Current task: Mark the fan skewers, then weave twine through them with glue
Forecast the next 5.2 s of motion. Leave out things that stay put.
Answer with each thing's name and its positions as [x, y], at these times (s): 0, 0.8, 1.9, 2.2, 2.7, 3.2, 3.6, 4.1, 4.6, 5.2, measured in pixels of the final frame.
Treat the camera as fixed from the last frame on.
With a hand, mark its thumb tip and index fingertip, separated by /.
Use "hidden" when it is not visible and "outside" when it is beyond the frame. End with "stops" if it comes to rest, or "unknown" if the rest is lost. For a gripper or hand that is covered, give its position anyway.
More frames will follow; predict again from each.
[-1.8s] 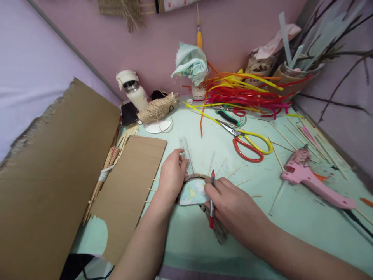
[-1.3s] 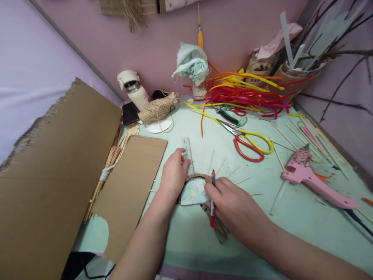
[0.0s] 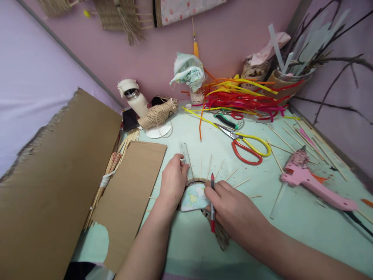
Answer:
red pen: [213, 203] [213, 202] [213, 163] [219, 159] [210, 164] [209, 165] stops
right hand: [215, 202]/[209, 199] [213, 202]/[207, 199] [204, 163]/[202, 166] [211, 156]/[211, 164] [203, 164]/[205, 169] stops

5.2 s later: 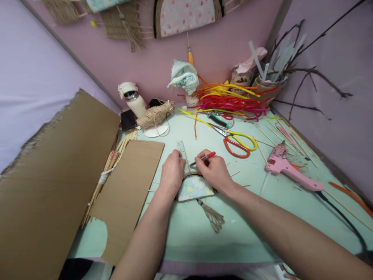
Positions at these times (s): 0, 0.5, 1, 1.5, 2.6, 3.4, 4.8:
clear plastic ruler: [182, 157] [182, 157] [183, 157] [183, 157] [183, 157] [183, 157] [175, 156]
right hand: [197, 158]/[198, 164] [196, 158]/[198, 164] [196, 158]/[198, 164] [197, 159]/[198, 164] [196, 158]/[198, 164] [198, 157]/[200, 163] [198, 189]/[194, 175]

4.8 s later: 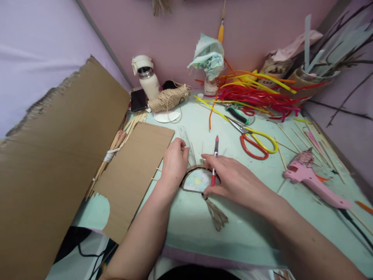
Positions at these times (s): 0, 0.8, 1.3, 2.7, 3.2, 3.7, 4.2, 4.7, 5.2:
red pen: [215, 160] [227, 152] [216, 155] [215, 156] [213, 156] stops
right hand: [206, 183]/[204, 167] [217, 150]/[212, 146] [207, 153]/[203, 155] [208, 154]/[203, 158] [205, 154]/[200, 158] [206, 154]/[202, 162] [205, 154]/[204, 166] [205, 155]/[206, 168] [206, 155]/[206, 168]

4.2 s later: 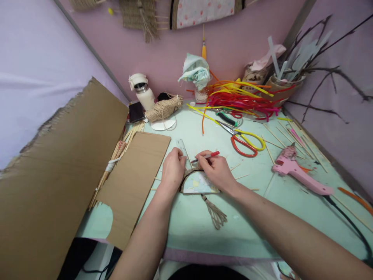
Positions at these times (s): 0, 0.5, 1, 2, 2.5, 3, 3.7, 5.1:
right hand: [199, 156]/[199, 167] [199, 157]/[201, 169] [200, 156]/[201, 169] [200, 157]/[201, 169] [200, 157]/[202, 169] [200, 156]/[201, 168] [205, 153]/[200, 153] [200, 172]/[204, 164]

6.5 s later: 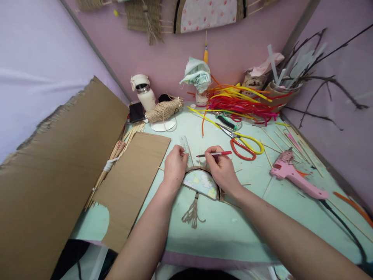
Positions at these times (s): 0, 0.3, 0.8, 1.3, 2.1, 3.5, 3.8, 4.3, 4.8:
red pen: [214, 154] [213, 153] [210, 155] [209, 155] [208, 156] [209, 156] [208, 156] [210, 158] [201, 154]
clear plastic ruler: [186, 151] [186, 151] [186, 151] [187, 151] [187, 151] [187, 151] [186, 152] [177, 147] [177, 147]
left hand: [186, 154]/[185, 153] [186, 154]/[185, 153] [186, 155]/[186, 153] [187, 154]/[186, 153] [186, 154]/[186, 154] [187, 154]/[186, 154] [187, 154]/[186, 154] [179, 148]/[177, 149] [179, 149]/[176, 150]
right hand: [207, 153]/[205, 155] [206, 153]/[206, 156] [203, 154]/[203, 158] [202, 154]/[202, 159] [202, 155]/[201, 159] [202, 155]/[202, 159] [202, 155]/[202, 160] [200, 163]/[197, 159] [197, 185]/[197, 174]

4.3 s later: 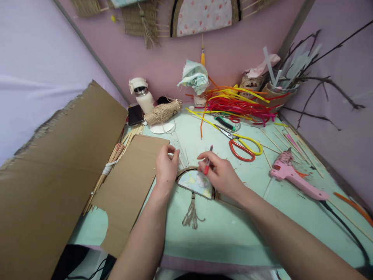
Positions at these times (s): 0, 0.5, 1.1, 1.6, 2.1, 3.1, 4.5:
red pen: [209, 160] [200, 156] [215, 158] [214, 159] [208, 162] stops
clear plastic ruler: [176, 149] [176, 149] [183, 152] stops
left hand: [178, 150]/[175, 151] [177, 151]/[175, 152] [182, 154]/[181, 154] [183, 155]/[182, 155] stops
right hand: [199, 166]/[196, 161] [196, 188]/[197, 176] [204, 163]/[202, 156] [204, 157]/[197, 157] [202, 158]/[195, 161] stops

